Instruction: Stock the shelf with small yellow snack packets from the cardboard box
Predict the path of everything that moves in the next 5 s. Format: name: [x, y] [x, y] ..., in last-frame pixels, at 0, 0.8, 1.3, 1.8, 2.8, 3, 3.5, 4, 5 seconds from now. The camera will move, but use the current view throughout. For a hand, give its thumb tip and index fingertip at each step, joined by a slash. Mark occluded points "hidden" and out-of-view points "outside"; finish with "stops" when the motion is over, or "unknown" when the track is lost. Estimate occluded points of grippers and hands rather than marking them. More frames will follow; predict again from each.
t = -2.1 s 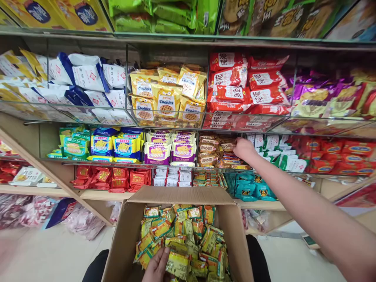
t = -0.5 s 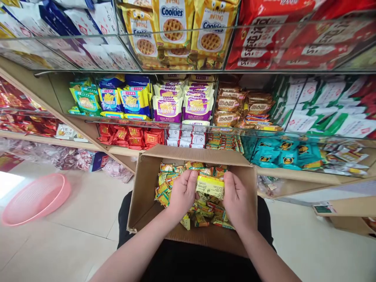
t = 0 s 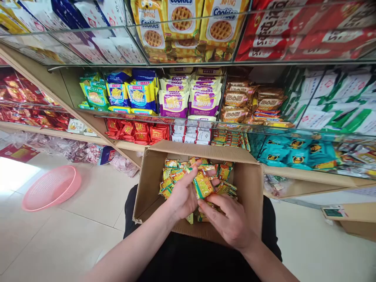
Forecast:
small yellow snack packet: [203, 185] [222, 192] [252, 146] hidden hidden hidden hidden hidden hidden
small yellow snack packet: hidden hidden hidden hidden hidden hidden hidden [217, 188] [259, 150]
left hand: [197, 167]/[203, 162] [217, 173]/[213, 168] [197, 161]/[203, 153] [200, 159]/[203, 154] [203, 159]/[202, 155] [204, 161]/[202, 156] [204, 163]/[200, 157] [203, 175]/[203, 167] [202, 162]/[203, 152]
right hand: [208, 210]/[200, 203] [222, 199]/[221, 194] [255, 147]/[257, 149] [222, 141]/[224, 141] [238, 141]/[237, 142] [272, 185]/[269, 188] [210, 167]/[212, 165] [233, 189]/[228, 187] [264, 150]/[264, 147]

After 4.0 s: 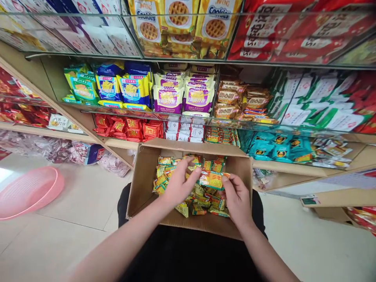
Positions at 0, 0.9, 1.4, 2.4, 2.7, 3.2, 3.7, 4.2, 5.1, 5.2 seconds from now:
open cardboard box of snacks: [191, 190] [192, 191] [196, 185] [199, 187] [194, 191] [193, 191] [193, 194] [194, 189] stops
small yellow snack packet: [211, 180] [249, 145] hidden hidden hidden hidden hidden hidden hidden hidden
small yellow snack packet: hidden hidden hidden hidden hidden hidden hidden [205, 188] [204, 195] [204, 196]
left hand: [198, 168]/[198, 160] [197, 157]/[197, 148] [195, 156]/[197, 150] [197, 159]/[192, 154] [197, 162]/[190, 156] [197, 161]/[192, 152] [196, 161]/[194, 151] [199, 181]/[202, 182] [196, 187]/[201, 181] [199, 191]/[202, 181]
right hand: [226, 180]/[221, 179] [253, 144]/[253, 142] unknown

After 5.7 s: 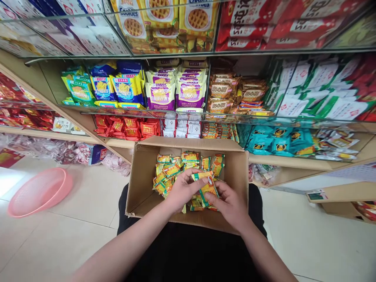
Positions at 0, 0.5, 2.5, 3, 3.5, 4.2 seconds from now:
open cardboard box of snacks: [188, 185] [188, 185] [191, 170] [197, 175] [194, 184] [193, 186]
left hand: [209, 180]/[206, 176] [207, 176]/[204, 181] [193, 157]/[190, 149] [191, 154]/[188, 150] [192, 159]/[186, 153] [191, 159]/[185, 153]

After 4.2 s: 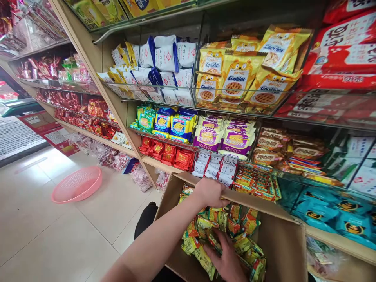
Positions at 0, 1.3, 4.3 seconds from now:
left hand: [230, 203]/[221, 192] [217, 213]/[208, 227] [240, 204]/[234, 192]
right hand: [209, 245]/[213, 228] [244, 232]/[234, 240] unknown

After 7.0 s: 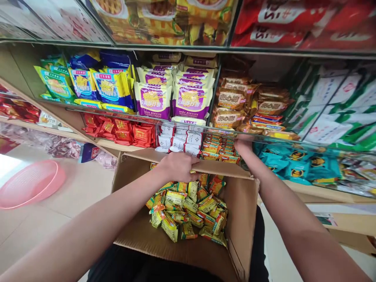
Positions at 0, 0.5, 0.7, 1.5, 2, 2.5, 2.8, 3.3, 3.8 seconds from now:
open cardboard box of snacks: [188, 213] [192, 206] [191, 207] [177, 221] [168, 240] stops
small yellow snack packet: hidden hidden hidden hidden [195, 213] [192, 219] [194, 225] [191, 223] [199, 229]
left hand: [199, 177]/[201, 162] [201, 174]/[201, 161] [200, 174]/[201, 161] [198, 181]/[196, 167] [185, 219]/[186, 197] [176, 206]/[182, 216] [177, 201]/[187, 211] [186, 229]/[181, 188] [193, 215]/[190, 206]

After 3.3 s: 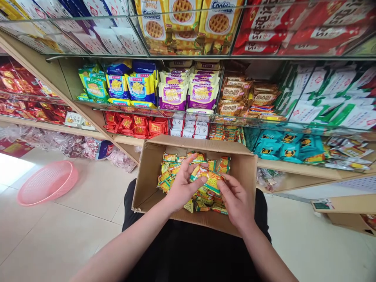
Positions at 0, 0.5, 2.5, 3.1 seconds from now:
open cardboard box of snacks: [195, 185] [195, 185] [202, 181] [195, 187]
small yellow snack packet: [207, 179] [214, 183] hidden hidden
left hand: [206, 178]/[198, 156] [209, 171]/[206, 168] [204, 152]/[201, 147] [200, 154]/[200, 146]

